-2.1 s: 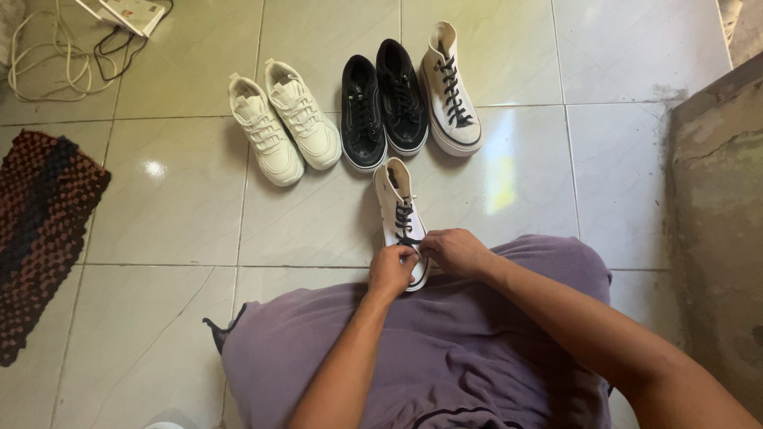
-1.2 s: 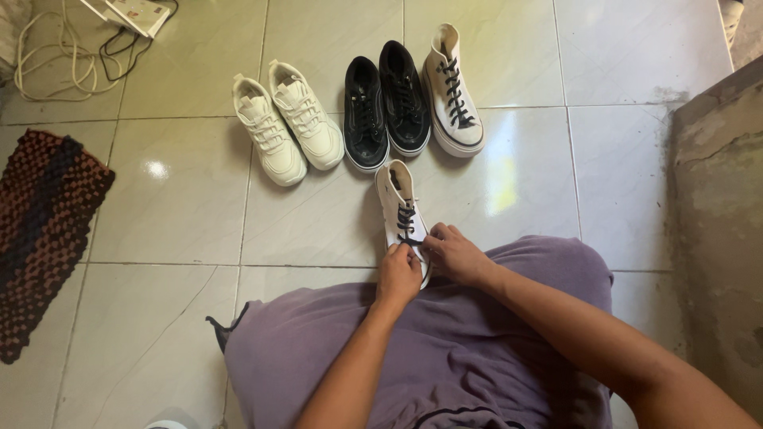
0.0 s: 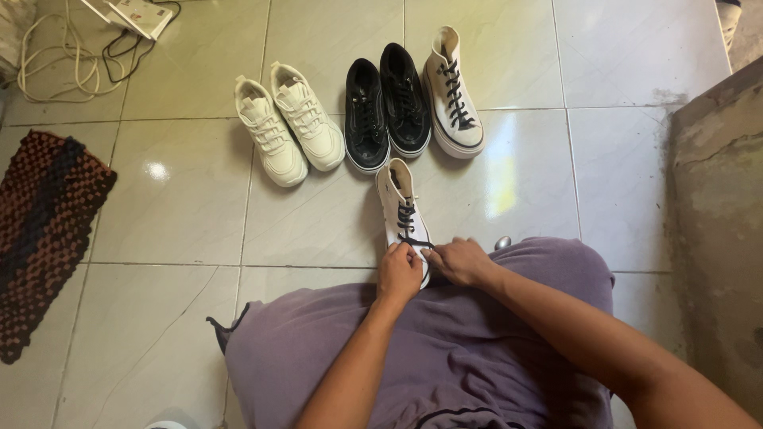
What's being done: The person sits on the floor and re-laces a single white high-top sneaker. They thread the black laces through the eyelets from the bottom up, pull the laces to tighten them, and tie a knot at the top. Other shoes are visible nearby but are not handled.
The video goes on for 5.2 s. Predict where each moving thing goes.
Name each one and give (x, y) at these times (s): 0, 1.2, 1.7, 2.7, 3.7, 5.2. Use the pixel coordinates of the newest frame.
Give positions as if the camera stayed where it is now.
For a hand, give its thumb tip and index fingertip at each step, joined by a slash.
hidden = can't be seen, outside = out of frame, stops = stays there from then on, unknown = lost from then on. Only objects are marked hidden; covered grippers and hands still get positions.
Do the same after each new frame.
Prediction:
left hand: (416, 255)/(413, 257) (403, 249)/(410, 252) (330, 232)/(338, 239) (411, 226)/(400, 225) (397, 229)/(393, 234) (387, 252)/(386, 249)
right hand: (425, 253)/(437, 259) (420, 261)/(430, 249) (420, 255)/(432, 254) (411, 228)/(404, 215) (406, 244)/(405, 236) (401, 255)/(398, 253)

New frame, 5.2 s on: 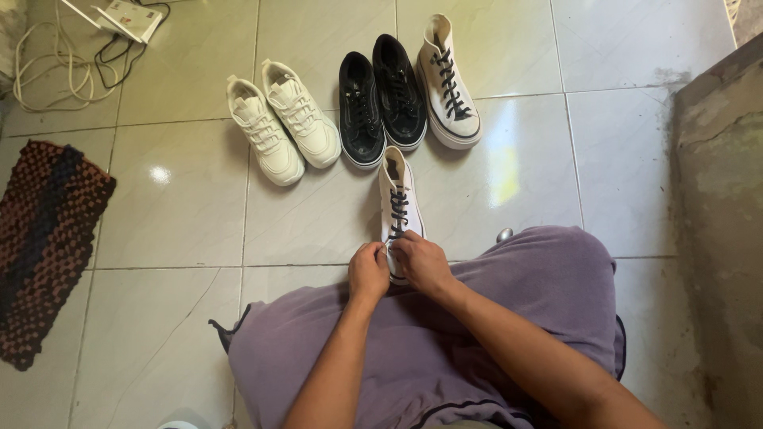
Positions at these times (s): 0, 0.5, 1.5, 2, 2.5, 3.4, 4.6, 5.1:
left hand: (383, 248)/(383, 246) (383, 248)/(382, 245) (384, 246)/(385, 246) (387, 252)/(386, 248) (344, 236)/(348, 235) (395, 214)/(395, 207) (403, 242)/(398, 239) (403, 244)/(400, 240)
right hand: (397, 251)/(394, 249) (396, 250)/(394, 249) (396, 248)/(396, 247) (396, 248)/(397, 246) (400, 252)/(398, 248) (402, 242)/(401, 238) (409, 237)/(411, 236) (414, 254)/(414, 243)

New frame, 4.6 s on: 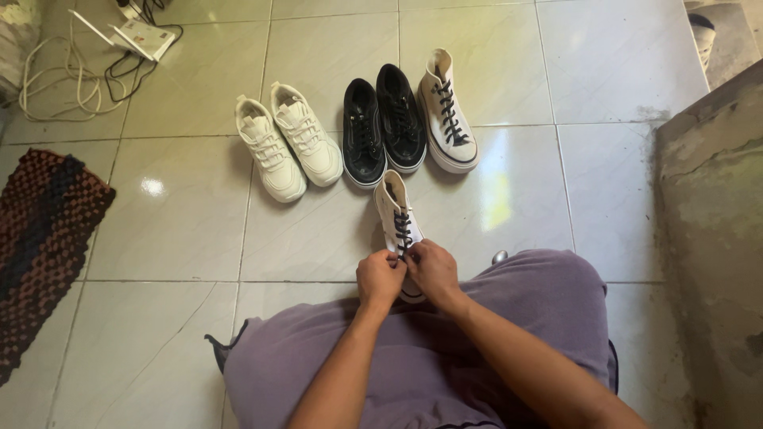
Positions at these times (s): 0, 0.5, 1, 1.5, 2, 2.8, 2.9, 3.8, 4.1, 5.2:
white high-top sneaker: (401, 234) (399, 234) (401, 237) (403, 237) (404, 236) (409, 240) (415, 240) (491, 100) (484, 100) hidden
black shoelace: (403, 235) (403, 238) (405, 241) (405, 238) (406, 237) (417, 233) (426, 235) (498, 87) (503, 108) (503, 108)
left hand: (403, 260)/(397, 257) (402, 262)/(399, 258) (403, 261)/(399, 256) (403, 262)/(400, 258) (400, 260)/(397, 255) (363, 250)/(355, 242) (362, 250)/(354, 241) (376, 248)/(370, 240) (382, 248)/(377, 241) (379, 72)/outside
right hand: (408, 255)/(410, 254) (413, 272)/(413, 261) (422, 273)/(420, 258) (408, 276)/(411, 264) (423, 282)/(409, 261) (410, 228)/(416, 231) (421, 230)/(424, 232) (495, 93)/(497, 84) (479, 133)/(504, 104) (377, 59)/outside

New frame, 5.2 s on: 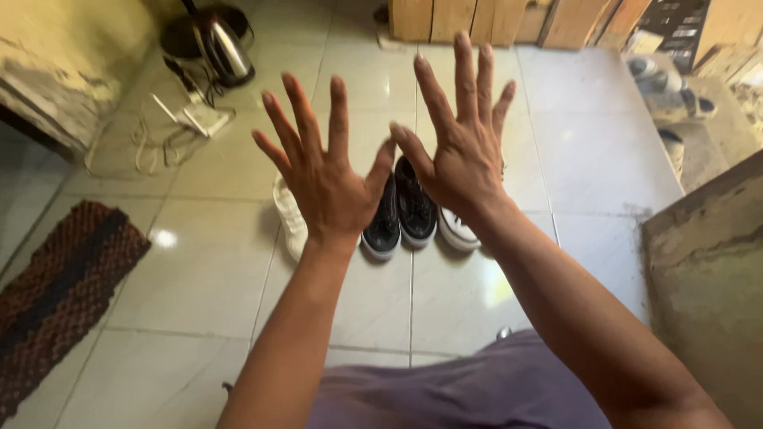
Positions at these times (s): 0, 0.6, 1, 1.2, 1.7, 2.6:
left hand: (395, 138)/(337, 80) (395, 106)/(313, 45) (395, 111)/(305, 41) (385, 117)/(310, 48) (362, 173)/(327, 137) (373, 187)/(340, 153)
right hand: (394, 130)/(417, 60) (417, 110)/(455, 31) (416, 113)/(457, 28) (411, 113)/(446, 27) (410, 161)/(429, 110) (407, 183)/(421, 138)

